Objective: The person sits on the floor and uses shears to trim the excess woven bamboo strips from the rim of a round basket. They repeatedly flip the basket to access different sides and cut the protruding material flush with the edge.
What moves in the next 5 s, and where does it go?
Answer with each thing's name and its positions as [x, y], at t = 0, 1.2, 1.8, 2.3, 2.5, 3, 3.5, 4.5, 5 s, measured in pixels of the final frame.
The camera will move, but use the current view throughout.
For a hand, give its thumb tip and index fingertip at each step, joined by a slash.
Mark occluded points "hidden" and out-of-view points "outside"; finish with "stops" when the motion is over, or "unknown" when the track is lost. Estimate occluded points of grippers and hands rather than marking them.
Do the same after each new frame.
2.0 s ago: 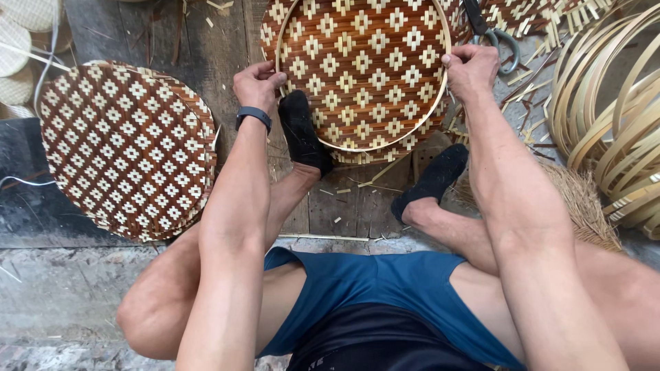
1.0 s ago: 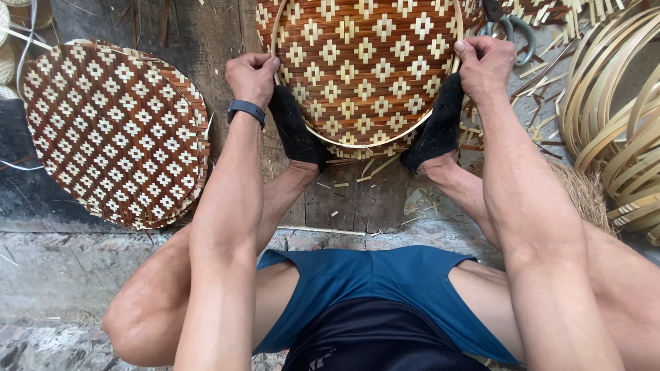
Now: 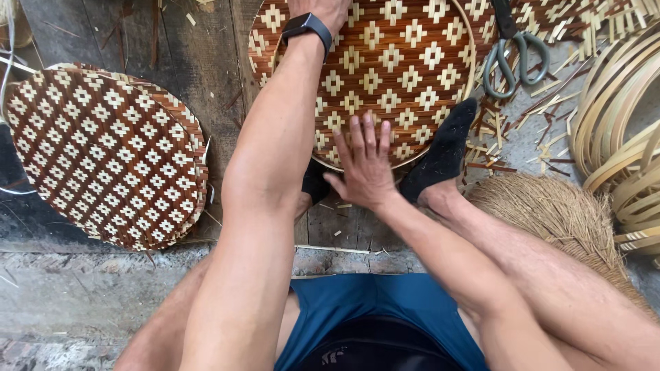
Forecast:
round woven bamboo basket with hoop rim: [379, 77] [376, 74] [371, 84] [371, 91] [376, 91] [377, 91] [379, 94] [370, 94] [389, 81]
left hand: outside/[332, 1] outside outside [280, 41]/[282, 56] [282, 40]/[285, 55] [282, 72]/[288, 104] [286, 78]/[288, 103] [273, 74]/[277, 82] [264, 75]/[280, 77]
right hand: [333, 173]/[341, 128] outside outside [303, 3]/[344, 4] [294, 19]/[307, 1] [290, 37]/[341, 27] [293, 31]/[335, 26] [447, 83]/[460, 90] [554, 74]/[510, 72]

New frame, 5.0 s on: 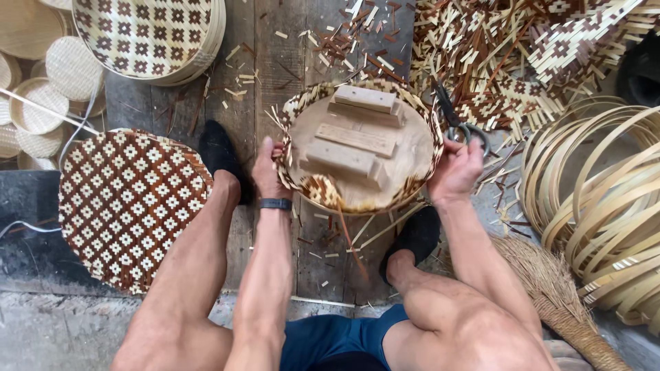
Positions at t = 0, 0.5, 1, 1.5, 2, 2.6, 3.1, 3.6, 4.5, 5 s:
round woven bamboo basket with hoop rim: [360, 147] [354, 161] [359, 167] [353, 162] stops
round wooden mold: [360, 144] [354, 161] [359, 167] [355, 163] stops
large metal shears: [454, 122] [454, 122] [454, 122] [459, 125] [452, 149] [457, 152] [444, 158] [423, 165] [419, 151] [423, 147]
left hand: [266, 142]/[278, 144] [340, 206]/[346, 182] [336, 202]/[349, 186] [338, 188]/[342, 162] [399, 168]/[364, 141] [399, 167]/[363, 135] [400, 176]/[362, 136] [392, 191]/[376, 140] [381, 204]/[382, 150] [365, 213]/[384, 164]
right hand: [480, 143]/[448, 141] [366, 151]/[361, 107] [373, 154]/[362, 123] [450, 148]/[465, 136] [454, 178]/[456, 167] [436, 178]/[439, 180] [424, 187]/[434, 188] [430, 175]/[449, 173] [430, 152]/[447, 154] [434, 152]/[453, 156]

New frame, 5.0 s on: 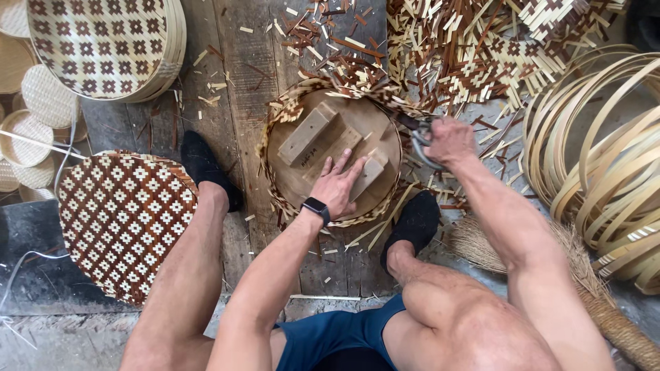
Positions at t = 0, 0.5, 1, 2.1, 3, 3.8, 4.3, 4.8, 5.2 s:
large metal shears: [415, 130] [420, 127] [426, 132] [426, 139] [421, 147] [425, 136] [422, 133] [421, 136] [420, 128]
left hand: [352, 208]/[365, 156] [341, 215]/[365, 169] [333, 206]/[362, 180] [351, 200]/[322, 155] [389, 166]/[334, 140] [378, 198]/[352, 146] [366, 209]/[358, 154] [359, 211]/[362, 163] [352, 216]/[364, 169]

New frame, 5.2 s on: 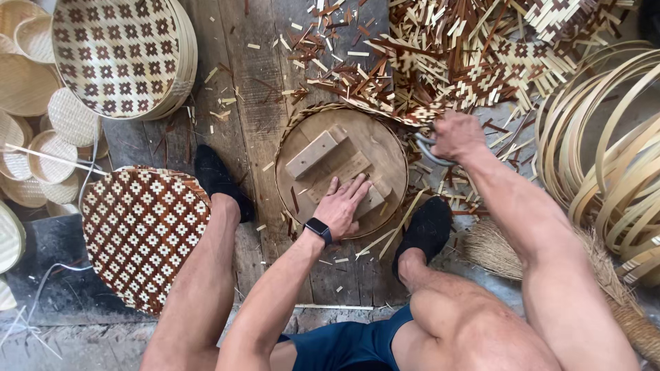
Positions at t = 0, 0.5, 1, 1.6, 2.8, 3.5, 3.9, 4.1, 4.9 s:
large metal shears: [423, 136] [422, 131] [420, 129] [422, 138] [392, 129] [432, 118] [450, 174] [478, 93] [465, 120]
left hand: [357, 226]/[367, 178] [343, 217]/[365, 187] [336, 215]/[360, 197] [356, 211]/[341, 173] [383, 173]/[326, 143] [385, 186]/[335, 143] [386, 187]/[334, 145] [387, 188]/[334, 145] [365, 122]/[364, 113]
right hand: [433, 142]/[445, 139] [437, 136]/[447, 136] [431, 132]/[444, 132] [432, 141]/[448, 138] [404, 141]/[420, 127] [440, 130]/[459, 134] [455, 185]/[474, 183] [490, 99]/[498, 108] [397, 162]/[402, 161]

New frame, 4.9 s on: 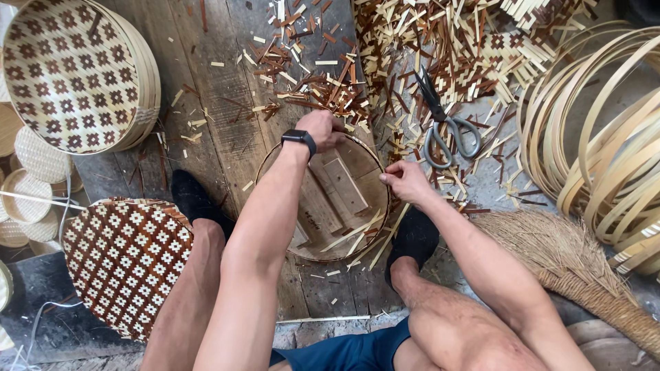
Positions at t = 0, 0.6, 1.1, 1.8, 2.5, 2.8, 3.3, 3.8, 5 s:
round woven bamboo basket with hoop rim: [323, 196] [319, 196] [318, 200] [315, 179] [317, 189] [248, 248] [291, 256] [175, 237] [293, 194]
round wooden mold: [325, 196] [321, 195] [324, 195] [322, 171] [327, 175] [296, 184] [344, 203] [386, 211] hidden
left hand: [343, 139]/[341, 129] [293, 140]/[290, 137] [263, 170]/[257, 167] [298, 227]/[295, 231] [301, 227]/[299, 228] [271, 242]/[254, 238] [281, 245]/[271, 201] [116, 210]/[149, 200] [371, 217]/[355, 190]
right hand: [380, 177]/[386, 173] [382, 184]/[390, 179] [385, 199]/[392, 197] [390, 183]/[394, 175] [380, 199]/[390, 181] [294, 226]/[310, 178] [351, 214]/[353, 176] [422, 205]/[398, 175] [405, 211]/[393, 224]

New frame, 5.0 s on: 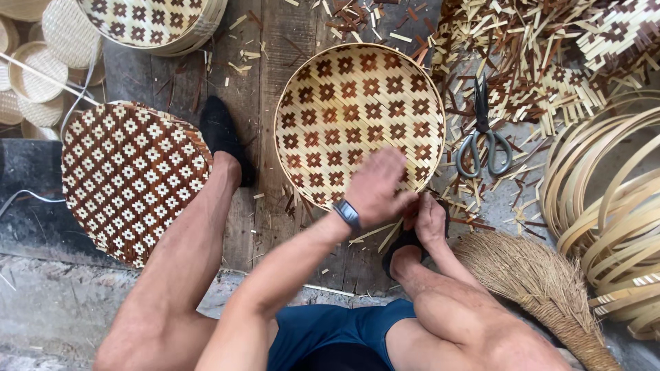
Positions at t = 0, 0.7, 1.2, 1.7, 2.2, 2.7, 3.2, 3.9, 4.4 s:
round woven bamboo basket with hoop rim: [360, 128] [359, 104] outside outside outside outside [139, 20] [139, 20] hidden
round wooden mold: hidden [374, 198] [369, 128] stops
brown patterned woven mat: [135, 181] [135, 181] [135, 181] [135, 181] [135, 181] [135, 181] [135, 181] [153, 192] [121, 191]
left hand: [404, 184]/[398, 155] [324, 186]/[342, 171] [177, 36]/[181, 12] [183, 41]/[188, 21] [188, 38]/[188, 22] [187, 36]/[184, 21] [174, 57]/[155, 29] [223, 225]/[187, 208] [147, 223]/[148, 214]
right hand: [426, 194]/[409, 205] [416, 197]/[409, 206] [418, 195]/[414, 200] [416, 191]/[411, 195] [413, 191]/[409, 192] [413, 193]/[409, 194] [410, 195]/[407, 194] [426, 186]/[415, 198] [449, 211]/[435, 217]

